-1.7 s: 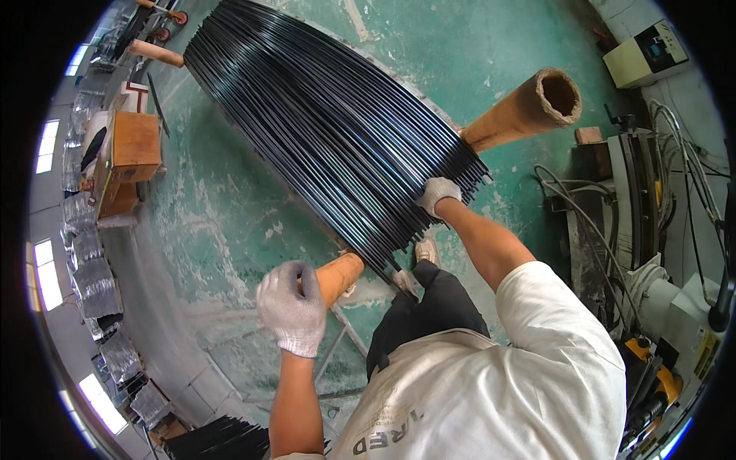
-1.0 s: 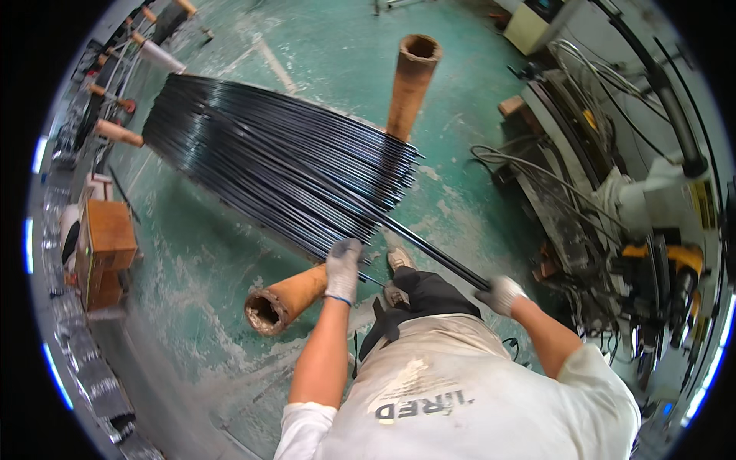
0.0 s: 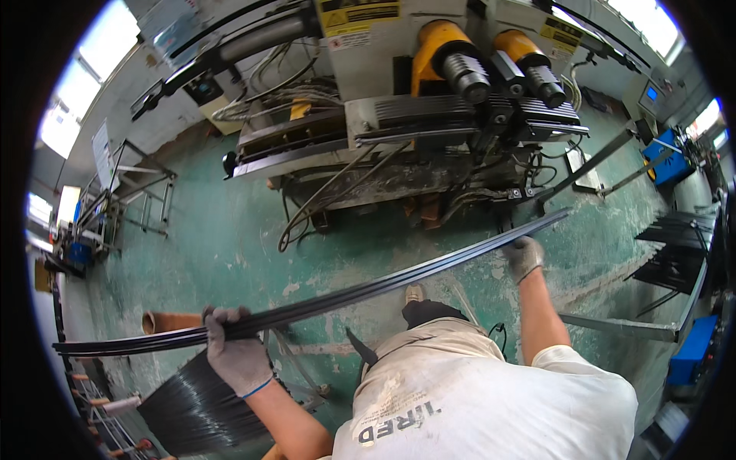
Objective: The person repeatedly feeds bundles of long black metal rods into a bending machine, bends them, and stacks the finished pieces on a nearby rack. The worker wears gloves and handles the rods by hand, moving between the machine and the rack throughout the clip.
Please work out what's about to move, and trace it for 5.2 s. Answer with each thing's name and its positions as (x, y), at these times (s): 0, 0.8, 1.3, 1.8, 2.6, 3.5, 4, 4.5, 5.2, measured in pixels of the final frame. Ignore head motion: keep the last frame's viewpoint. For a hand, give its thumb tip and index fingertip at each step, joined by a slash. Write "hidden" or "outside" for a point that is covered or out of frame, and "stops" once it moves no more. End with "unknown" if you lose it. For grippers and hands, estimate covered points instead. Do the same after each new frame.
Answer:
bundle of long black metal rods: (345, 296) (430, 136) (423, 116) (428, 117) (410, 124) (337, 142) (334, 145) (384, 156) (416, 186)
left hand: (206, 322)/(208, 308) (234, 156)/(249, 155) (303, 119)/(315, 118) (266, 129)/(276, 127) (321, 120)/(328, 116) (189, 174)/(187, 170) (192, 174)/(185, 172) (174, 187)/(184, 177) (306, 178)/(314, 173)
right hand: (516, 235)/(513, 222) (534, 122)/(528, 119) (508, 108)/(505, 107) (513, 108)/(507, 107) (512, 163)/(511, 166) (468, 223)/(469, 224) (469, 221)/(469, 221) (458, 223)/(457, 230) (487, 200)/(487, 207)

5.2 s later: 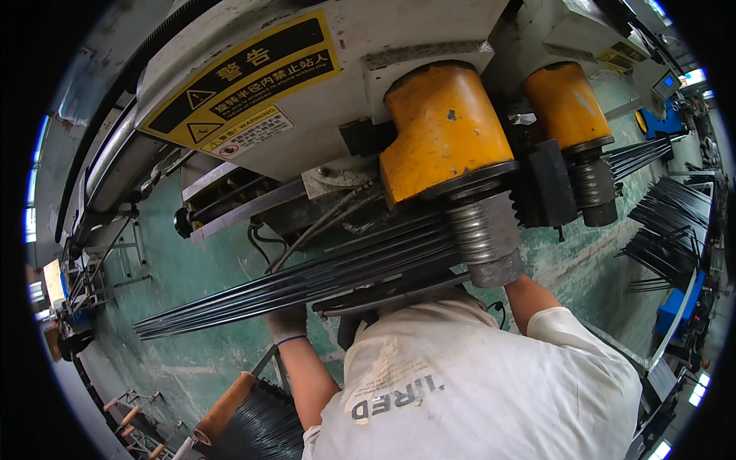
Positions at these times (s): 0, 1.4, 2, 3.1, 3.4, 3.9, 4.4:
bundle of long black metal rods: (397, 251) (520, 213) (555, 257) (546, 247) (541, 244) (545, 243) (532, 226)
left hand: (272, 286)/(277, 273) (149, 308)/(154, 272) unknown
right hand: (479, 234)/(478, 238) (558, 179)/(534, 166) (551, 167)/(542, 155) (548, 166)/(540, 153) (544, 165)/(536, 152) (545, 160)/(537, 149) (512, 165)/(513, 148)

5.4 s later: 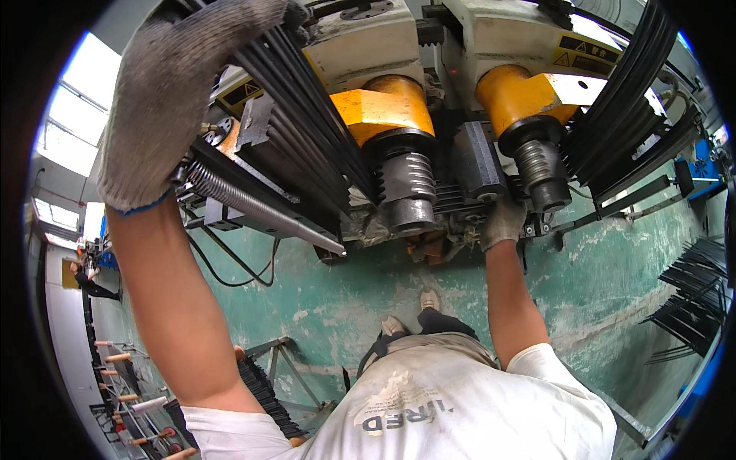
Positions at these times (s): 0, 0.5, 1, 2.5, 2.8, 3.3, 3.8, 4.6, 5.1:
bundle of long black metal rods: (460, 205) (472, 239) (319, 410) hidden hidden hidden hidden hidden hidden
left hand: (232, 50)/(277, 12) (233, 74)/(241, 36) outside outside outside outside outside outside (257, 425)/(262, 420)
right hand: (496, 182)/(497, 171) (507, 185)/(492, 178) (369, 273)/(364, 256) unknown

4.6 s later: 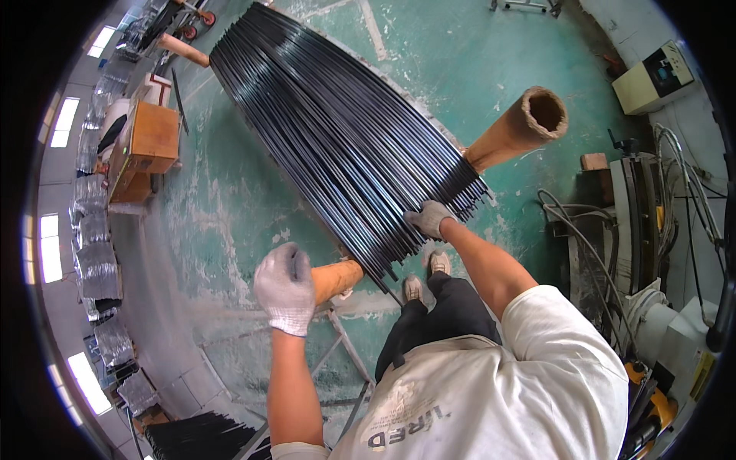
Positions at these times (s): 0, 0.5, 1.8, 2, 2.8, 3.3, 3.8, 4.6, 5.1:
bundle of long black metal rods: hidden (413, 234) (605, 427) (621, 417) (638, 404) (638, 397) (637, 399) (639, 389) (642, 325)
left hand: (301, 254)/(294, 247) (399, 249)/(402, 245) (663, 387)/(671, 368) (682, 321)/(679, 315) (675, 285)/(672, 290) (673, 306)/(670, 311) (671, 320)/(671, 323) (665, 342)/(664, 343) (665, 166)/(668, 171)
right hand: (404, 217)/(425, 209) (492, 369)/(502, 362) (580, 449)/(584, 445) (595, 451)/(594, 447) (612, 454)/(613, 446) (617, 443)/(620, 434) (610, 443)/(611, 436) (582, 425)/(577, 420) (550, 400)/(547, 399)

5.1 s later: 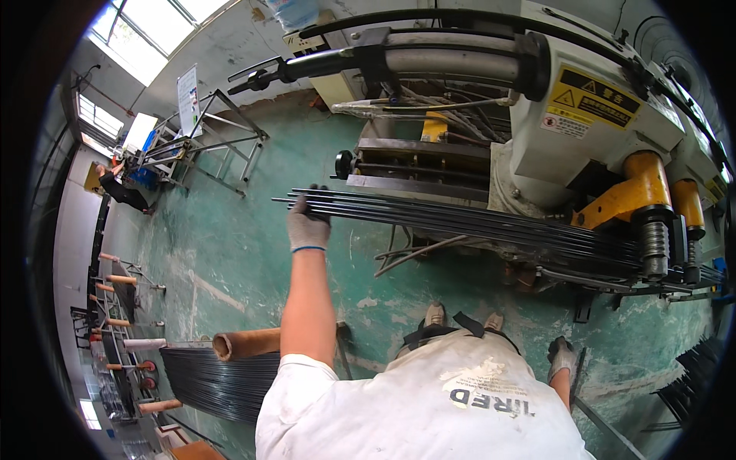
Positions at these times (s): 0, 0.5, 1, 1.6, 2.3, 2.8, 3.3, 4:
bundle of long black metal rods: (495, 224) (478, 221) (475, 220) (482, 219) (511, 227) (540, 246) (553, 268) (638, 254)
left hand: (300, 195)/(307, 187) (278, 198)/(285, 189) (285, 198)/(288, 188) (297, 196)/(297, 187) (290, 200)/(293, 189) (278, 213)/(294, 201) (449, 249)/(460, 243) (458, 232)/(476, 223)
right hand: (560, 336)/(558, 338) (555, 333)/(554, 333) (546, 326)/(545, 326) (548, 336)/(545, 338) (545, 343)/(540, 347) (548, 324)/(548, 330) (579, 315)/(581, 312) (663, 278)/(658, 272)

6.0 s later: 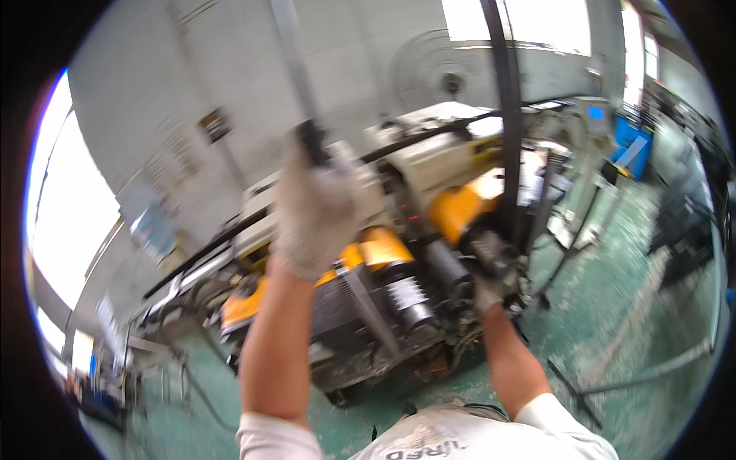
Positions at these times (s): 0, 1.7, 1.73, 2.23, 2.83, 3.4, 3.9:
bundle of long black metal rods: (454, 301) (466, 299) (465, 300) (463, 309) (470, 314) (478, 363) outside
left hand: (340, 157)/(330, 144) (356, 192)/(354, 181) (354, 195)/(352, 187) (348, 205)/(342, 206) (351, 215)/(339, 212) (341, 362)/(316, 356) unknown
right hand: (470, 262)/(479, 258) (480, 265)/(474, 273) (479, 266)/(472, 273) (474, 270)/(468, 273) (469, 274)/(462, 275) (494, 300)/(484, 298) (325, 449)/(320, 433)

